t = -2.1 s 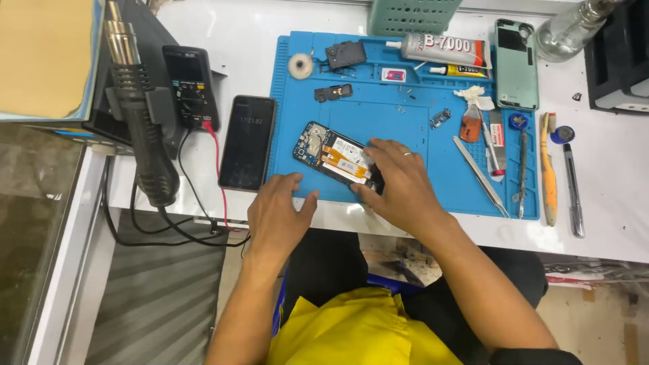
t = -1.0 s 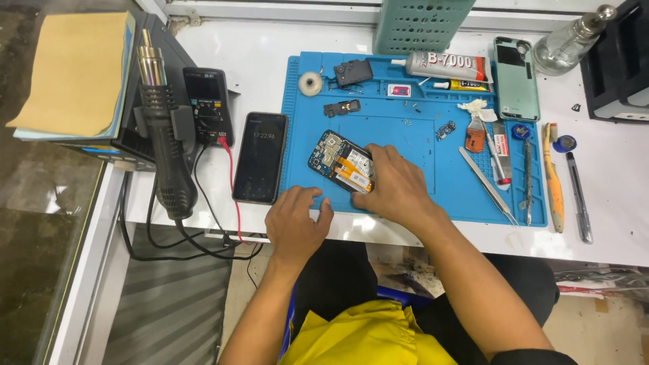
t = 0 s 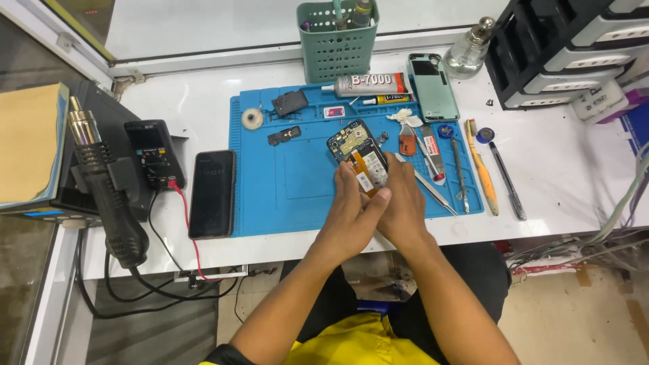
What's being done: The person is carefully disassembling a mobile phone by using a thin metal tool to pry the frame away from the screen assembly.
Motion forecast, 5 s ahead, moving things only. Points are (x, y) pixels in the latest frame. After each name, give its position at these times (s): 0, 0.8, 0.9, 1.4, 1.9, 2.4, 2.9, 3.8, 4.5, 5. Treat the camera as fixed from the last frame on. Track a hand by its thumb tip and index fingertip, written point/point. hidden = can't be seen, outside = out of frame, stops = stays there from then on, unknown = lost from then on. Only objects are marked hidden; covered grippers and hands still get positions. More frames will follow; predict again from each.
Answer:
opened black phone body: (362, 162) (376, 156) (375, 158) (361, 151) (348, 135) (348, 145) (340, 142) (342, 145) (356, 152) (355, 154)
silver metal tweezers: (429, 187) (429, 187) (429, 187) (429, 187) (429, 187) (429, 187) (429, 187) (429, 161) (461, 192) (434, 213)
left hand: (390, 186)/(344, 165) (412, 177)/(361, 149) (415, 188)/(360, 155) (390, 146)/(348, 120) (345, 114)/(354, 100) (340, 124)/(360, 114) (316, 121)/(345, 109) (311, 123)/(356, 119) (352, 142)/(349, 127) (352, 142)/(348, 128)
right hand: (361, 199)/(389, 154) (358, 192)/(370, 158) (361, 200)/(374, 163) (356, 190)/(353, 176) (364, 181)/(367, 155) (435, 156)/(437, 150) (433, 181)/(435, 168) (432, 165)/(430, 170) (435, 178)/(444, 180) (414, 198)/(422, 199)

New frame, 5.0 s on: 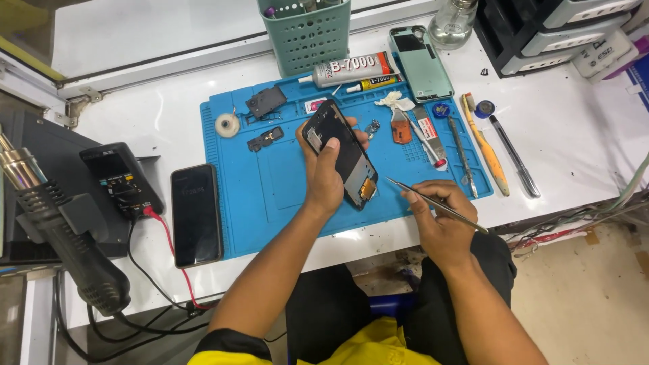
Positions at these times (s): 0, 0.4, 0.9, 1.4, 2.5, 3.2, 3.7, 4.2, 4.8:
opened black phone body: (341, 153) (347, 155) (346, 156) (347, 157) (348, 157) (337, 154) (337, 158) (337, 164) (333, 165)
silver metal tweezers: (437, 205) (443, 206) (439, 205) (428, 217) (406, 222) (410, 222) (408, 225) (408, 234) (409, 233)
left hand: (336, 140)/(330, 123) (350, 144)/(339, 125) (354, 151)/(334, 127) (353, 162)/(339, 128) (354, 162)/(341, 131) (336, 149)/(330, 126) (335, 148)/(326, 127) (332, 150)/(320, 132) (330, 160)/(300, 112)
right hand: (413, 191)/(422, 191) (416, 190)/(423, 192) (414, 191)/(425, 190) (402, 200)/(406, 204) (391, 202)/(388, 210) (391, 204)/(391, 213) (392, 208)/(389, 217) (389, 218)/(389, 227) (392, 218)/(392, 226)

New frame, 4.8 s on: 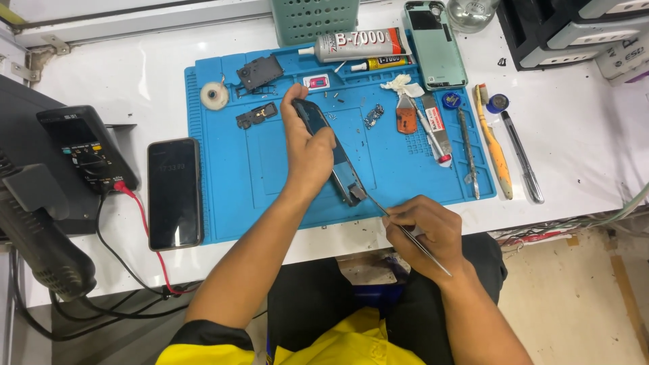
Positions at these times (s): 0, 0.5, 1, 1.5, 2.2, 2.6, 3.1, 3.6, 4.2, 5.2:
opened black phone body: (332, 151) (328, 158) (329, 157) (329, 158) stops
silver metal tweezers: (407, 232) (405, 236) (403, 240) (405, 241) (411, 242) (409, 246) (394, 255) (397, 254) (396, 255) (378, 223)
left hand: (329, 145)/(299, 88) (326, 149)/(307, 97) (324, 148)/(311, 101) (323, 143)/(312, 103) (321, 150)/(320, 108) (320, 161)/(319, 106) (320, 156)/(315, 107) stops
right hand: (390, 214)/(390, 223) (387, 220)/(386, 227) (382, 225)/(383, 233) (380, 226)/(382, 233) (381, 226)/(389, 231) (381, 227)/(385, 238) (373, 233)/(377, 248) (372, 235)/(380, 248) (371, 235)/(380, 248) (360, 203)/(361, 214)

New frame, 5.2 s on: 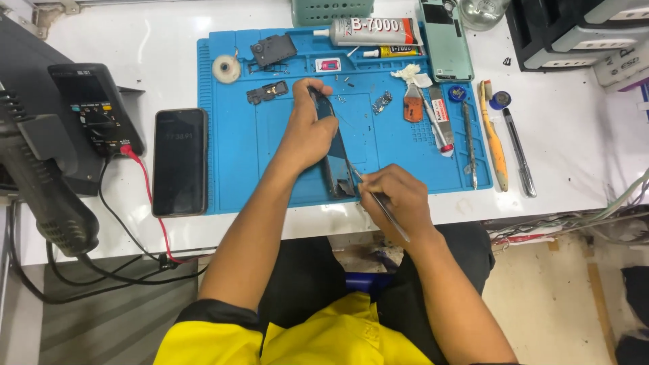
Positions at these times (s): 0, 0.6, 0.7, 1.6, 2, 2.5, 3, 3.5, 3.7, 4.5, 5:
silver metal tweezers: (379, 203) (373, 185) (371, 185) (370, 187) (372, 185) (363, 162) (358, 144) (390, 238) (391, 239) (388, 239) (385, 237)
right hand: (363, 183)/(364, 193) (356, 170)/(358, 176) (355, 168)/(356, 175) (354, 176)/(358, 181) (355, 172)/(360, 176) (349, 152)/(350, 152) (344, 132)/(347, 132) (370, 222)/(376, 224) (372, 221)/(376, 222) (373, 215)/(373, 225) (368, 215)/(370, 222)

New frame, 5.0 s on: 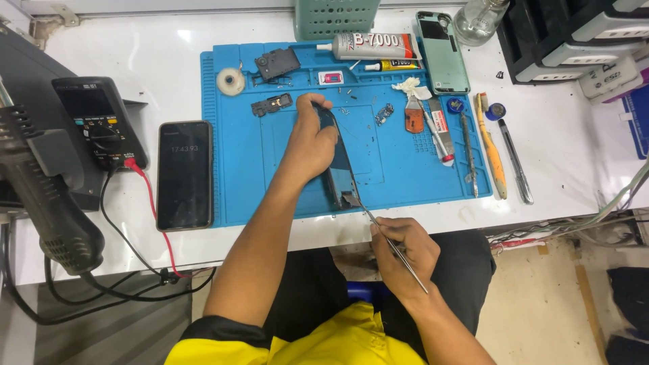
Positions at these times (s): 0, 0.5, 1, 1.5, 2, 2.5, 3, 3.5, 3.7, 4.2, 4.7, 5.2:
silver metal tweezers: (393, 246) (389, 242) (385, 233) (385, 235) (383, 234) (398, 231) (451, 149) (449, 174) stops
dark metal pry tool: (469, 154) (469, 154) (469, 154) (469, 154) (469, 154) (469, 154) (469, 154) (469, 154) (480, 140) (438, 214) (412, 237) (399, 238)
right hand: (376, 225)/(379, 232) (376, 223)/(378, 232) (372, 215)/(374, 222) (370, 215)/(374, 225) (368, 214)/(373, 223) (376, 213)/(383, 221) (437, 161)/(449, 165) (473, 156)/(477, 151) (477, 151)/(480, 147) (401, 206)/(405, 207) (386, 227)/(388, 228) (379, 230)/(376, 234)

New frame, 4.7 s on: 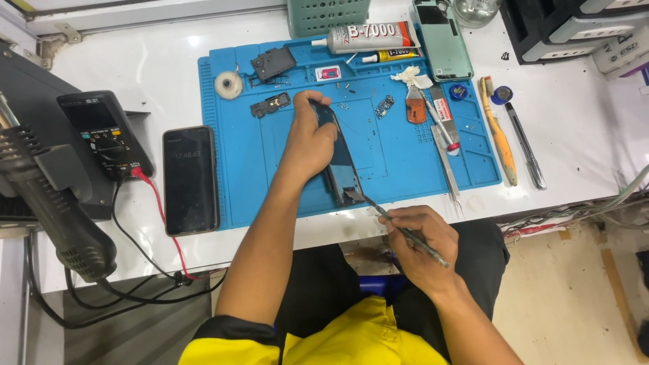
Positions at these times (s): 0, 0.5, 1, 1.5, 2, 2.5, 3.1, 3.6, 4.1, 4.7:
dark metal pry tool: (404, 230) (391, 232) (385, 224) (373, 204) (433, 191) (447, 176) (454, 179) (465, 185) (466, 182) (453, 189)
right hand: (388, 220)/(391, 222) (382, 224)/(379, 228) (380, 216)/(379, 219) (373, 193)/(372, 197) (422, 180)/(426, 182) (436, 176)/(443, 162) (421, 182)/(438, 167) (428, 181)/(441, 179) (428, 180)/(439, 176) (419, 183)/(418, 181)

